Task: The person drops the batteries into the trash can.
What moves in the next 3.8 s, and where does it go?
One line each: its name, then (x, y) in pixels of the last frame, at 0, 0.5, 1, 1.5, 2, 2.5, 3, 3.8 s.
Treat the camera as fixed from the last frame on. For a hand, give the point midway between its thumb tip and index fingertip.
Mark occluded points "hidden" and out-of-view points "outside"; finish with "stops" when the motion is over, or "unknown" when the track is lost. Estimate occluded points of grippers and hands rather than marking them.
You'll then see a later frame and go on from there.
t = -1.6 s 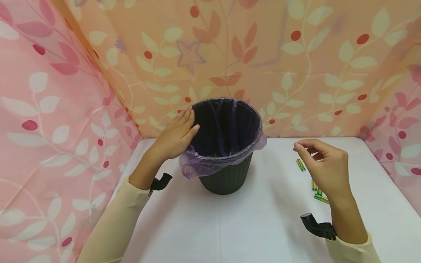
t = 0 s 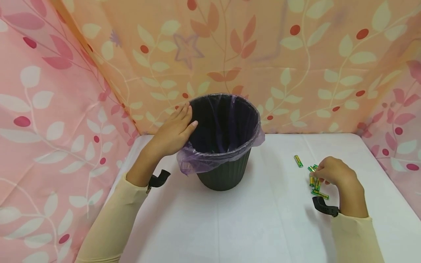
green and yellow battery: (312, 180) (311, 181) (308, 180) (307, 178) (303, 169) (296, 153) (295, 141) (266, 112)
right hand: (316, 179) (316, 181) (313, 181) (312, 181) (304, 175) (298, 156) (301, 141) (277, 109)

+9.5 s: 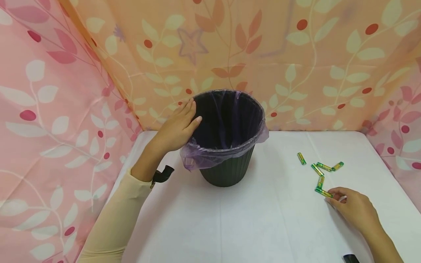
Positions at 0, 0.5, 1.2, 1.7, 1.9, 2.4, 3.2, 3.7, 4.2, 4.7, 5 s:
green and yellow battery: (324, 193) (322, 194) (324, 194) (323, 194) (323, 193) (324, 192) (312, 178) (302, 160) (297, 141) (284, 124) (273, 119)
right hand: (329, 198) (329, 200) (331, 199) (330, 197) (330, 196) (331, 194) (318, 177) (309, 160) (305, 140) (295, 122) (284, 117)

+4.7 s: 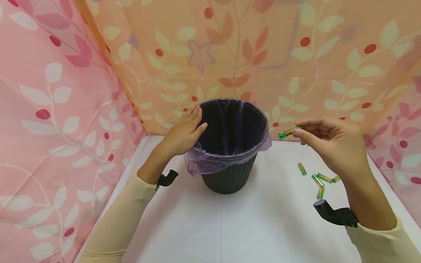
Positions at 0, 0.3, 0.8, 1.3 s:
green and yellow battery: (289, 132) (278, 127) (263, 124) (248, 125)
right hand: (298, 131) (288, 126) (268, 122) (251, 122)

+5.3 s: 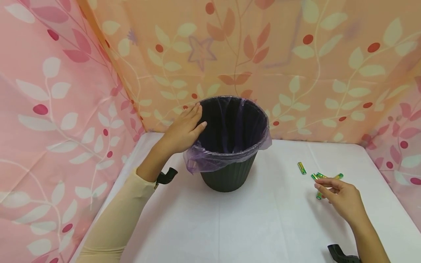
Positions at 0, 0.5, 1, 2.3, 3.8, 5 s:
green and yellow battery: (320, 194) (320, 194) (319, 192) (317, 192) (311, 186) (307, 169)
right hand: (317, 184) (321, 192) (321, 195) (323, 200) (316, 192) (312, 176)

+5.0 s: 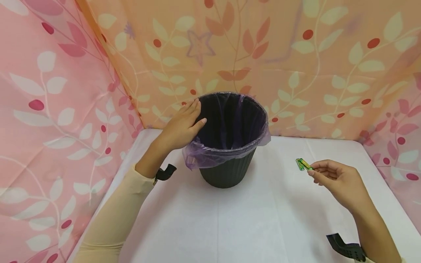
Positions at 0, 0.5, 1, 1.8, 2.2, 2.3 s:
green and yellow battery: (305, 165) (299, 155) (287, 139) (272, 125) (261, 122) (259, 121)
right hand: (310, 173) (305, 164) (293, 147) (276, 130) (266, 126) (263, 125)

